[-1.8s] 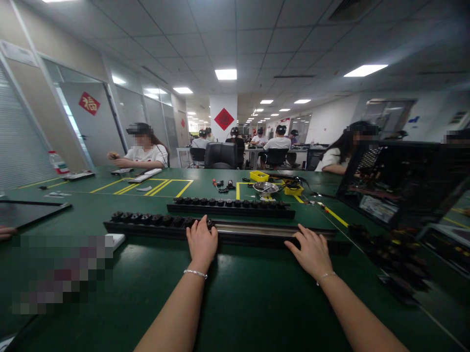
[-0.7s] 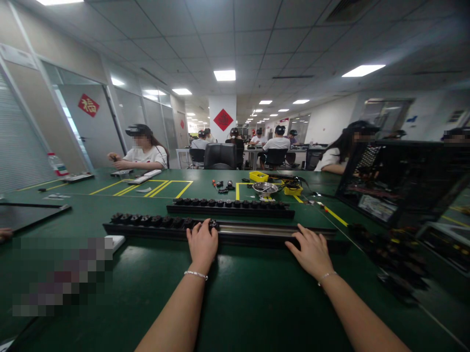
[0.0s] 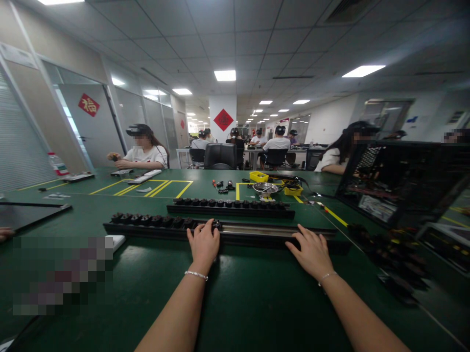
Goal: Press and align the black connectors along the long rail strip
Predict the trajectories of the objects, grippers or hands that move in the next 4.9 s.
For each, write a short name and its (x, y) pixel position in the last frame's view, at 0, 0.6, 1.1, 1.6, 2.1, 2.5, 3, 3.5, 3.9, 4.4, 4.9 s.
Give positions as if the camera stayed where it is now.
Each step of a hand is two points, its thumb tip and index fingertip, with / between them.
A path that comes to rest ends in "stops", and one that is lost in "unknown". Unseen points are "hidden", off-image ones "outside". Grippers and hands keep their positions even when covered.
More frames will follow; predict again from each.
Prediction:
black plastic connector: (217, 225) (218, 225) (220, 226) (222, 225) (223, 226) (226, 226) (229, 226) (230, 226) (232, 226) (234, 226) (236, 226)
left hand: (215, 229)/(213, 220) (217, 229)/(215, 220) (219, 229)/(217, 220) (221, 229)/(218, 220) (222, 230)/(221, 220) (224, 230)/(222, 221) (227, 231)/(226, 222) (229, 231)/(227, 222) (229, 233)/(228, 221) (230, 233)/(230, 224) (231, 235)/(232, 226)

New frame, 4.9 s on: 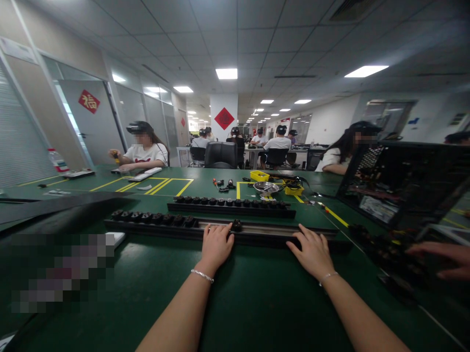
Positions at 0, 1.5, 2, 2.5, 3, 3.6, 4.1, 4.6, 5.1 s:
black plastic connector: (237, 225) (242, 226) (245, 226) (248, 226) (250, 225) (253, 226) (255, 227) stops
right hand: (288, 242)/(292, 238) (279, 244)/(275, 233) (261, 241)/(262, 227) (248, 228)/(254, 219) (245, 223)/(248, 222) (249, 224)/(252, 222) (250, 225)/(254, 223) (252, 225)/(255, 225) (254, 226)/(257, 226)

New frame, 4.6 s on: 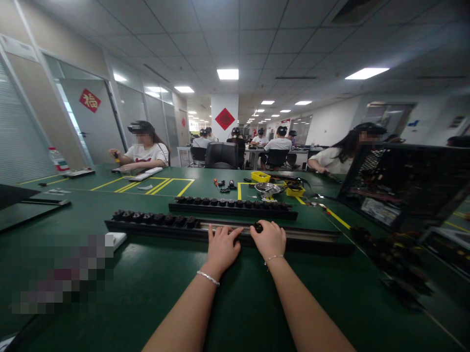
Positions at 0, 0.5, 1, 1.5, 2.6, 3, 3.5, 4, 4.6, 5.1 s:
black plastic connector: (258, 228) (260, 228) (264, 228) (267, 228) (272, 228) (274, 229) (278, 229) (280, 229) (283, 229) (285, 230)
right hand: (254, 226)/(257, 226) (257, 227)/(259, 227) (259, 227)/(262, 229) (263, 228)/(266, 226) (268, 229)/(271, 226) (270, 230)/(274, 226) (274, 231)/(277, 225) (277, 231)/(280, 223) (279, 231)/(283, 224) (283, 230)/(281, 224)

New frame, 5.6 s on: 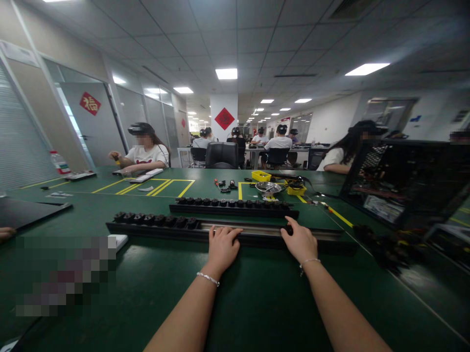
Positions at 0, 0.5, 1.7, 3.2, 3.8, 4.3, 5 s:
black plastic connector: (289, 230) (292, 229) (294, 230) (299, 230) (303, 231) (307, 231) (315, 231)
right hand: (285, 229)/(286, 218) (289, 230)/(292, 221) (291, 230)/(295, 221) (297, 231)/(299, 222) (300, 231)/(303, 221) (304, 231)/(306, 222) (310, 231)/(313, 223)

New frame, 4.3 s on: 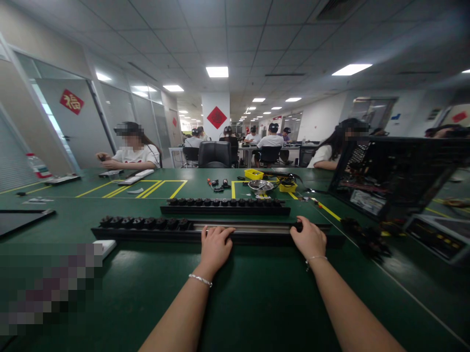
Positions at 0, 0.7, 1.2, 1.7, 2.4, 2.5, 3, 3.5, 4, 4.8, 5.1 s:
black plastic connector: (298, 226) (305, 226) (311, 226) (314, 227) (318, 227) (320, 227) (323, 228) (329, 228) (334, 229) (341, 229) (345, 229)
right hand: (295, 226)/(297, 217) (301, 226)/(304, 218) (304, 227)/(309, 220) (308, 227)/(312, 219) (312, 226)/(317, 220) (313, 226)/(317, 220) (316, 226)/(324, 219) (321, 227)/(329, 221) (324, 227)/(333, 223) (332, 227)/(339, 226) (336, 226)/(344, 227)

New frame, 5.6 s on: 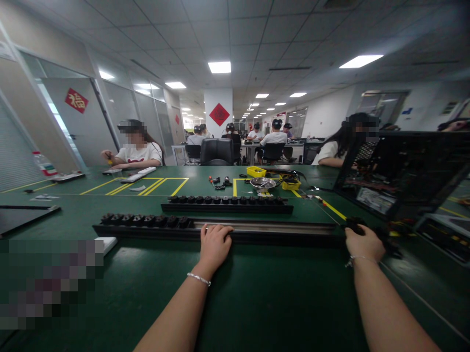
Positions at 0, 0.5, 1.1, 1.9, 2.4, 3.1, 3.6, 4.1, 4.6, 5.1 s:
black plastic connector: (357, 230) (384, 245) (377, 236) (404, 270) stops
black plastic connector: (184, 222) (184, 222) (184, 222) (184, 223) (189, 223) (198, 223) (204, 223) (207, 225) (209, 224) (212, 224)
left hand: (228, 236)/(234, 231) (229, 236)/(235, 230) (222, 230)/(225, 223) (202, 226)/(191, 216) (202, 225)/(194, 216) (202, 226)/(194, 215) (203, 226)/(201, 217) (206, 226)/(204, 218) (208, 226)/(206, 217) (211, 226)/(209, 218)
right hand: (347, 227)/(357, 228) (372, 247)/(388, 248) (368, 237)/(377, 229) (282, 231)/(281, 222) unknown

